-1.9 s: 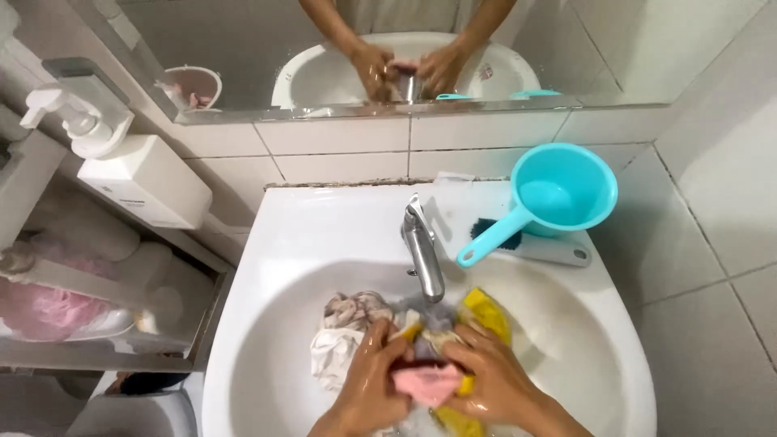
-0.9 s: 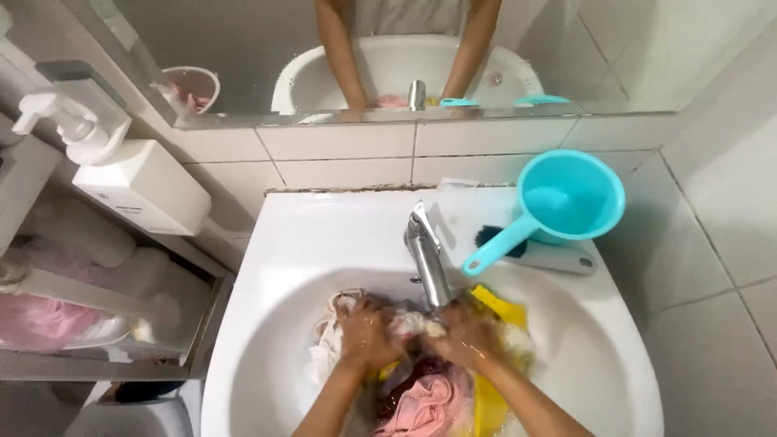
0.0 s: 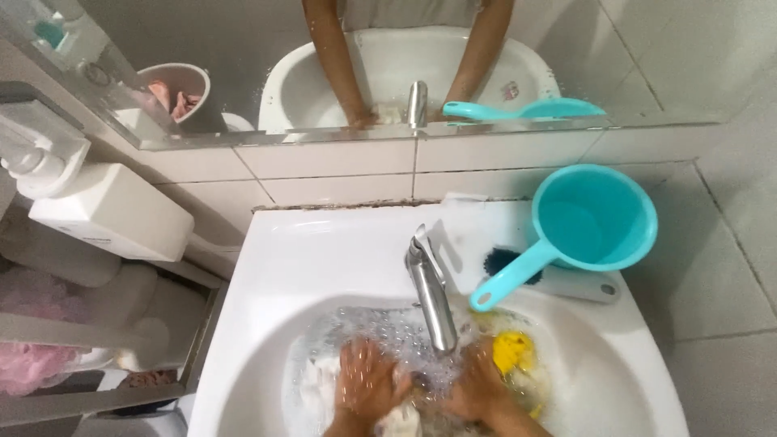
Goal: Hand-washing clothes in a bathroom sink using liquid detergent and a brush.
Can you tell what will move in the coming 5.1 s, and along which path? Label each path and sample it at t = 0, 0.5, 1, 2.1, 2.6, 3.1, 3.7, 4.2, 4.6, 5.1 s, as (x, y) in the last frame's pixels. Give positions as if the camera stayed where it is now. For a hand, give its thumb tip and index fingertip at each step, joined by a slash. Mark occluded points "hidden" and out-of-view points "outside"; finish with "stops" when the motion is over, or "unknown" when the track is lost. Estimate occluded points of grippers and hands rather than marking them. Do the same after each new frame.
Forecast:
beige floral garment: (325, 382) (363, 382) (331, 391) outside outside outside outside outside outside outside
yellow cloth with green trim: (514, 358) (530, 390) stops
white garment with red print: (401, 419) (380, 419) stops
left hand: (409, 376)/(393, 352) (334, 379)/(323, 375) outside/(300, 394) outside (277, 352)/(276, 354) outside/(305, 428) outside outside/(283, 422) outside outside/(256, 434)
right hand: (415, 404)/(428, 341) (463, 368)/(475, 354) (353, 397)/(352, 371) outside outside (426, 412)/(423, 382) unknown

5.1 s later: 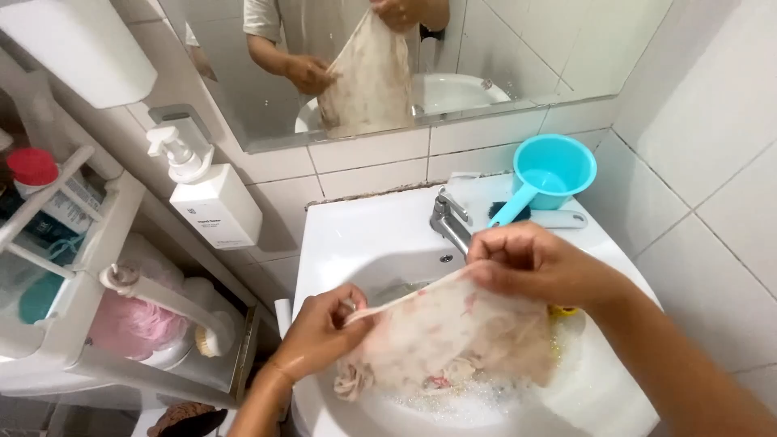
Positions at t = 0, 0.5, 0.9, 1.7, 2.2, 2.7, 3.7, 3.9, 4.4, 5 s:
beige floral garment: (443, 334) (485, 284) (427, 309) (408, 340) (387, 309) (370, 288) (386, 295) (387, 285) (362, 177) (326, 279)
grey scrub brush: (540, 218) (540, 218) (540, 218) (540, 218) (540, 218) (540, 218) (531, 320) (494, 316) (400, 296) (360, 202)
left hand: (370, 322)/(365, 322) (332, 295)/(343, 304) (336, 286)/(353, 291) (423, 335)/(432, 308) (327, 278)/(330, 292) (292, 293)/(292, 297) (352, 240)/(337, 243) (363, 192)/(351, 215) outside (312, 312)/(272, 305)
right hand: (478, 276)/(488, 285) (582, 157)/(559, 183) (515, 281)/(511, 263) (437, 313)/(439, 303) (427, 281)/(452, 290) (443, 207)/(452, 216) (539, 352)/(551, 334) (483, 351)/(480, 313) (356, 324)/(361, 306) (367, 230)/(382, 201)

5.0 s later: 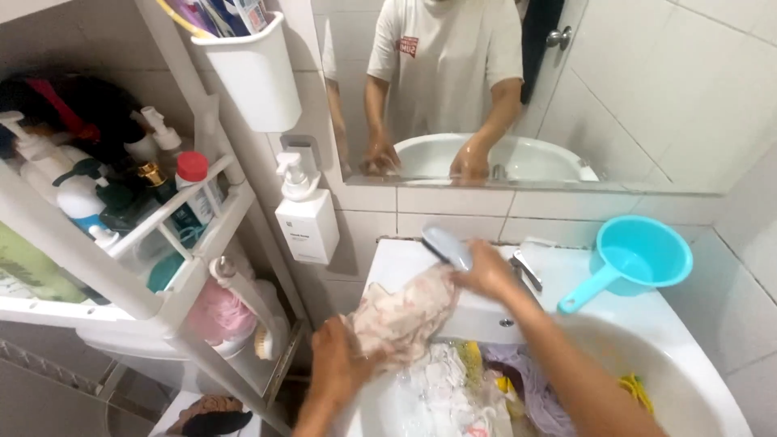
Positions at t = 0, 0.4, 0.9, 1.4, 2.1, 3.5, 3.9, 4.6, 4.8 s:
beige floral garment: (401, 316) (410, 313) (408, 324) (419, 308) (397, 327) (443, 313) (442, 321) (368, 349) (431, 327)
grey scrub brush: (449, 249) (420, 298) (449, 259) (402, 330) (466, 306) (390, 332) (412, 332) (461, 341) (488, 330)
left hand: (384, 345)/(348, 328) (368, 361)/(360, 339) (367, 372)/(356, 356) (363, 371)/(352, 354) (409, 400)/(401, 378) (378, 374)/(359, 318) (379, 371)/(359, 319) (405, 353)/(414, 328) (409, 327)/(406, 305)
right hand: (448, 277)/(466, 251) (432, 312)/(431, 290) (446, 279)/(455, 265) (459, 279)/(467, 266) (442, 315)/(445, 314) (412, 331)/(403, 302) (428, 350)/(407, 324) (454, 363)/(463, 336) (469, 348)/(489, 323)

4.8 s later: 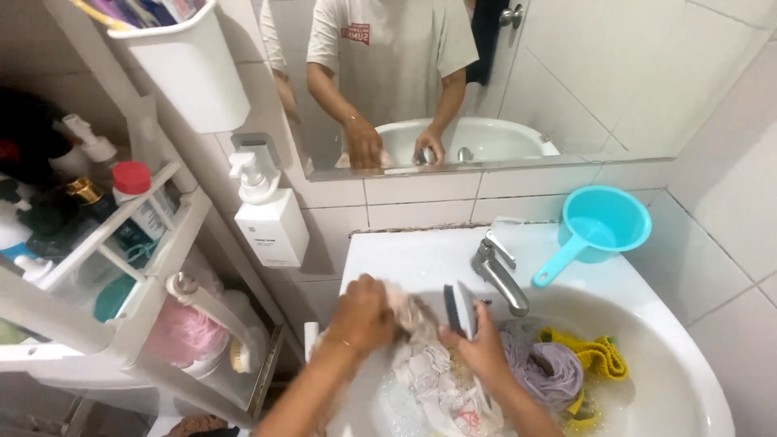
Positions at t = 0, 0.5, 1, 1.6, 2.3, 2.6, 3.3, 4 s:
beige floral garment: (403, 316) (411, 211) (392, 283) (381, 273) (380, 278) (382, 284) (374, 296) (488, 392)
grey scrub brush: (460, 312) (491, 276) (410, 238) (377, 274) (372, 298) (383, 310) (429, 241) (429, 241)
left hand: (381, 318)/(377, 297) (385, 210)/(363, 174) (361, 324)/(358, 301) (360, 323)/(351, 319) (359, 322)/(350, 317) (358, 323)/(347, 318) (383, 293)/(382, 269) (518, 314)/(514, 306)
right hand: (443, 332)/(460, 305) (466, 274)/(496, 256) (407, 250)/(403, 235) (373, 303)/(351, 279) (387, 301)/(388, 269) (399, 309)/(398, 276) (393, 242)/(393, 219) (457, 354)/(458, 331)

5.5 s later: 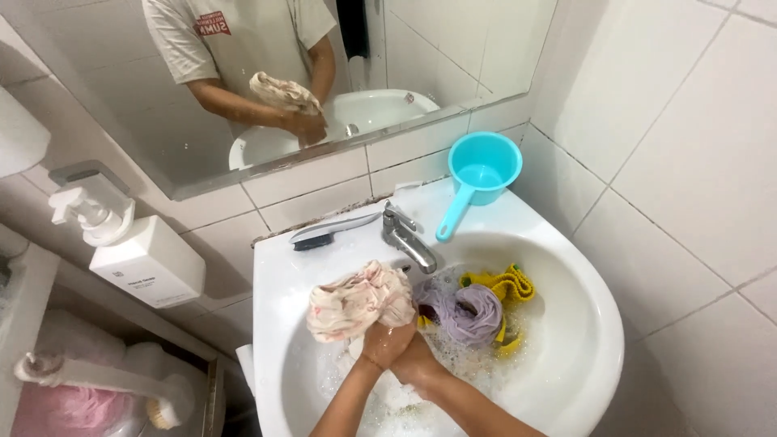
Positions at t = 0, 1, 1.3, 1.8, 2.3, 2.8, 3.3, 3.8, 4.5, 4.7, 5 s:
beige floral garment: (362, 303) (342, 246) (348, 236) (370, 159) (401, 200) stops
lavender garment: (464, 311) (443, 307) (451, 333) (464, 353) (464, 328) (418, 367) (414, 322) (420, 365) (423, 360) (417, 359) (417, 365)
left hand: (410, 314)/(412, 301) (354, 282)/(333, 230) (337, 254)/(333, 216) (396, 162)/(408, 152) (439, 363)/(437, 310) (365, 382)/(344, 371) (291, 330)/(295, 332) (421, 384)/(407, 374) (353, 401)/(349, 399) (338, 374)/(332, 377) (397, 359)/(390, 361)
right hand: (377, 353)/(383, 342) (464, 328)/(475, 323) (475, 312)/(479, 315) (490, 336)/(496, 336) (497, 285)/(487, 288) (464, 355)/(466, 335) (505, 286)/(506, 277) (435, 376)/(438, 359) (466, 321)/(464, 300) (475, 334)/(471, 317) (433, 406)/(404, 334)

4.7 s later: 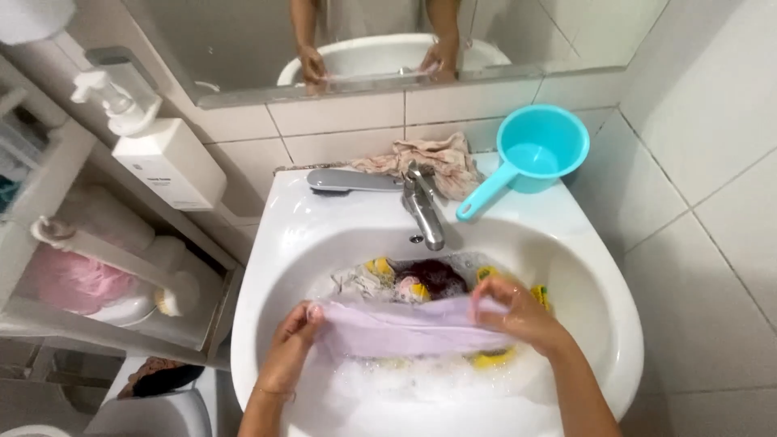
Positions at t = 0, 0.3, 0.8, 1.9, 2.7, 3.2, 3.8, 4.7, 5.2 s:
lavender garment: (407, 328) (396, 337) (379, 304) (379, 300) (355, 331) (399, 308) (379, 327) (443, 284) (444, 302)
left hand: (326, 318)/(322, 319) (375, 325)/(369, 325) (297, 298)/(265, 265) (338, 281)/(358, 283) (358, 282)/(373, 305) (379, 275)/(407, 283) (376, 278)/(382, 292) (436, 333)/(439, 310) (435, 334)/(448, 302)
right hand: (473, 322)/(475, 303) (403, 379)/(397, 301) (412, 327)/(406, 292) (399, 281)/(419, 266) (340, 332)/(351, 319) (411, 260)/(420, 275) (369, 309)/(377, 321) (461, 261)/(474, 254) (478, 278)/(480, 263)

